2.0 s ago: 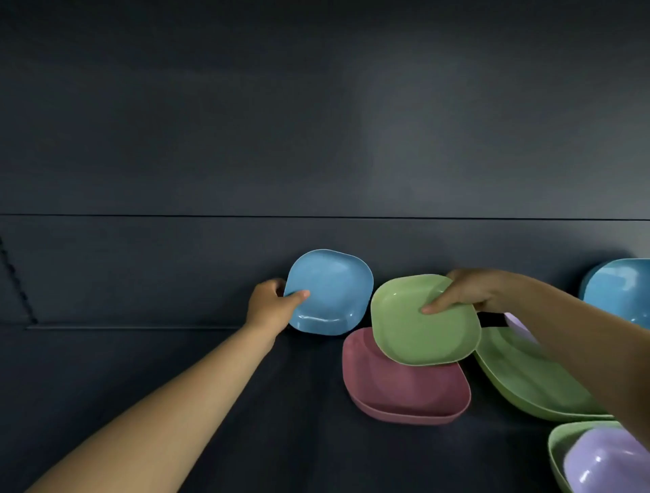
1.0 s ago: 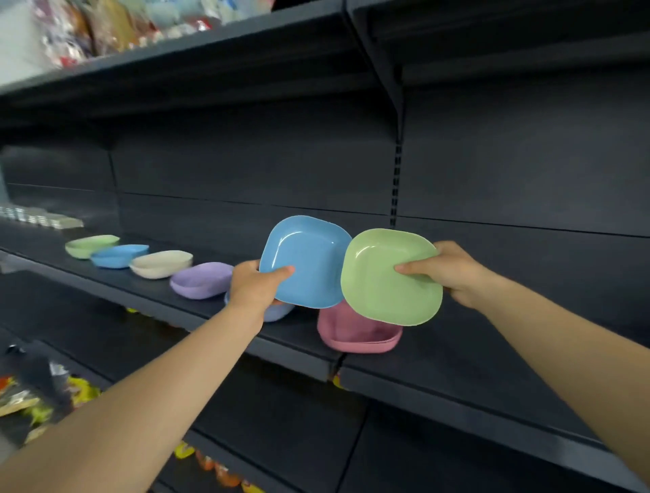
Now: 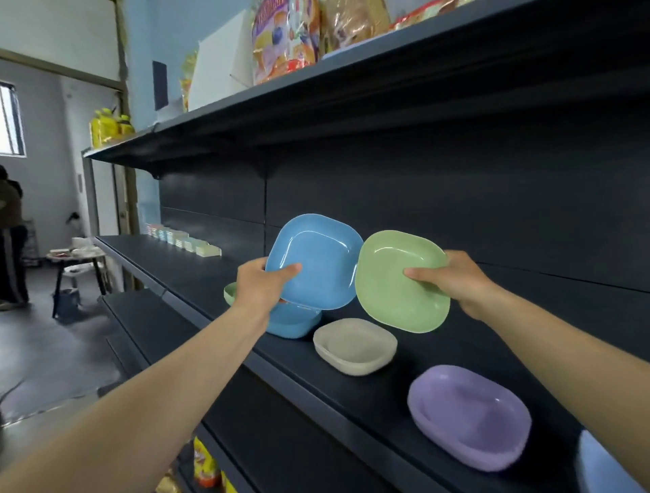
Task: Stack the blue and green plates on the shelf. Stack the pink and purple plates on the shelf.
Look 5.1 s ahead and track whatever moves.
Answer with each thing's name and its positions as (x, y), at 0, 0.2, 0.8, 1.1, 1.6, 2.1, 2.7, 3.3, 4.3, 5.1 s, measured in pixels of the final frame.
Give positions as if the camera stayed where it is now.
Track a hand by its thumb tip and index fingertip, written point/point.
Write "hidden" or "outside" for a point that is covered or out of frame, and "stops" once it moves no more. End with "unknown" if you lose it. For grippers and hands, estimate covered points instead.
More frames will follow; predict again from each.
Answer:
blue square plate: (314, 261) (296, 266) (293, 300) (299, 308) stops
green square plate: (402, 282) (355, 276) (269, 268) (271, 271) (226, 261) (234, 272) (239, 280) (233, 281) (213, 291) hidden
left hand: (301, 262)/(293, 264) (285, 265)/(280, 270) (279, 293)/(275, 298) (284, 298)/(284, 295) (258, 264)/(262, 266) (248, 275)/(247, 281) (249, 291)/(259, 275) (251, 283)/(260, 270) (459, 400)/(482, 353) unknown
right hand: (403, 273)/(407, 262) (370, 271)/(376, 263) (328, 280)/(338, 274) (339, 288)/(347, 282) (270, 272)/(277, 266) (259, 278)/(274, 275) (261, 291)/(283, 276) (260, 284)/(280, 272) outside unknown

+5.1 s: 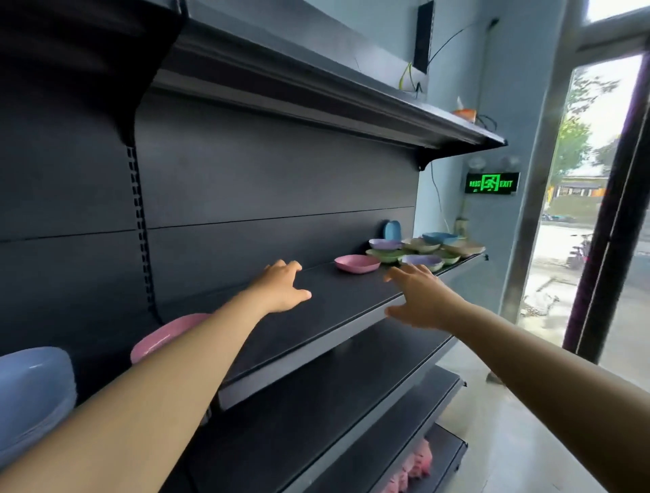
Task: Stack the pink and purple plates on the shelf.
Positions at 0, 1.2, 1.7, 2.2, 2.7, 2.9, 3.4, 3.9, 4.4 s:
pink square plate: (356, 263) (354, 266) (350, 268) (352, 269) (363, 261) (361, 257) (283, 258) (192, 334) (194, 345)
purple square plate: (385, 244) (388, 242) (383, 245) (378, 248) (376, 236) (377, 228) (313, 238) (263, 280) (263, 281)
left hand: (309, 290)/(299, 265) (360, 271)/(335, 261) (357, 273)/(327, 260) (353, 273)/(333, 271) (359, 265)/(338, 266) (353, 262)/(341, 263) (269, 271)/(259, 270) (159, 352)/(149, 366) (169, 371)/(119, 370)
right hand: (381, 308)/(380, 274) (398, 238)/(392, 229) (390, 243)/(400, 241) (386, 246)/(392, 238) (383, 232)/(389, 230) (385, 226)/(387, 226) (327, 244)/(326, 244) (278, 287)/(276, 282) (277, 288)/(275, 281)

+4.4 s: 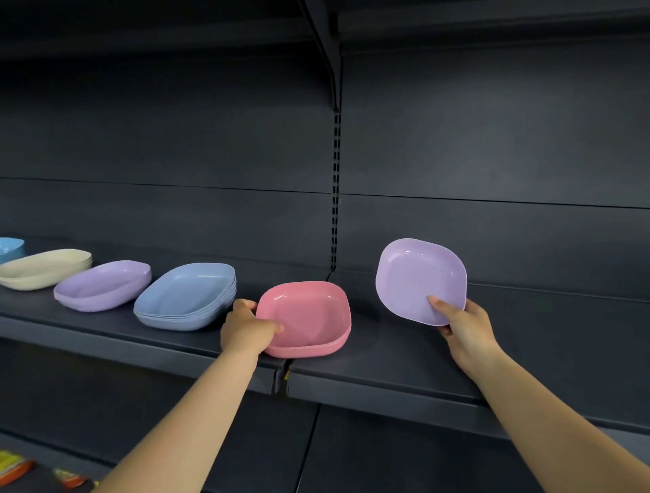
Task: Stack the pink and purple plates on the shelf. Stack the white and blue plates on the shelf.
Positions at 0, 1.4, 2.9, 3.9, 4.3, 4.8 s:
purple square plate: (421, 282) (58, 261) (100, 280) stops
left hand: (280, 327)/(254, 306) (42, 262)/(43, 250) (76, 261)/(89, 234) outside outside outside
right hand: (430, 297)/(435, 287) (85, 272)/(100, 253) (107, 266)/(122, 235) outside outside outside

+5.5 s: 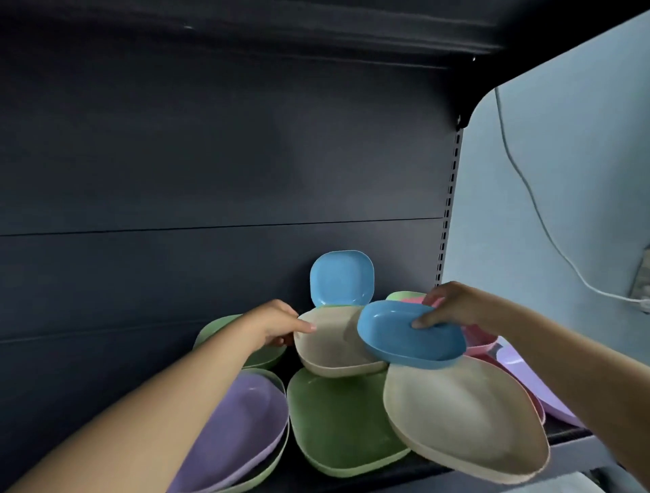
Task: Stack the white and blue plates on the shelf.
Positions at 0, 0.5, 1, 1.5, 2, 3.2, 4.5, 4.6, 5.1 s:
off-white square plate: (338, 340) (304, 304) (23, 311) hidden hidden hidden hidden hidden hidden
blue square plate: (411, 333) (386, 304) (215, 284) outside hidden hidden hidden hidden hidden
left hand: (317, 331)/(305, 333) (269, 309)/(275, 307) (15, 318)/outside unknown
right hand: (412, 327)/(424, 317) (399, 287)/(400, 291) (216, 264)/(220, 263) outside unknown

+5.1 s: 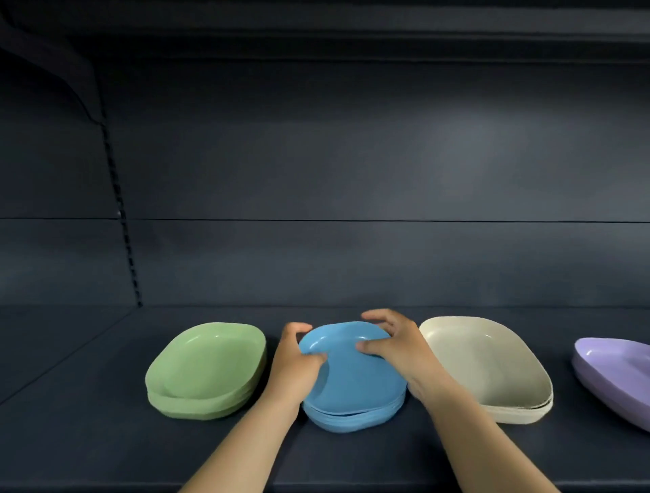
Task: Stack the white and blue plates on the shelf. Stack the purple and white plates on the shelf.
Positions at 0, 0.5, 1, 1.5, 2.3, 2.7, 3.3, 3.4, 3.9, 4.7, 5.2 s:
left hand: (323, 353)/(319, 330) (314, 357)/(322, 331) (370, 312)/(358, 277) outside outside outside outside outside outside outside outside
right hand: (355, 347)/(358, 320) (351, 360)/(343, 330) (444, 307)/(450, 270) outside unknown

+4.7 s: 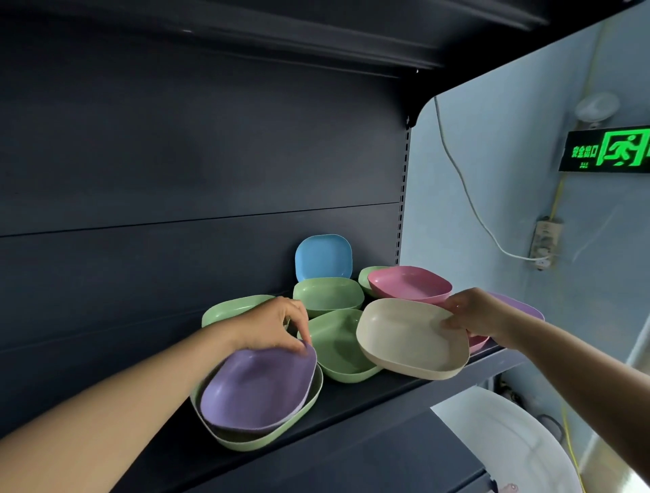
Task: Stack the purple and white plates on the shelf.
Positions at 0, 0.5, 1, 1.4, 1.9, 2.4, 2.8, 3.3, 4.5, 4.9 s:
purple square plate: (259, 384) (239, 293) (43, 320) outside hidden hidden hidden hidden hidden hidden
off-white square plate: (412, 338) (368, 321) (148, 354) outside hidden hidden hidden hidden hidden hidden
left hand: (308, 354)/(314, 349) (220, 253)/(217, 252) (5, 330)/(7, 330) outside unknown
right hand: (445, 326)/(434, 318) (386, 296)/(381, 299) (185, 307)/(189, 316) outside unknown

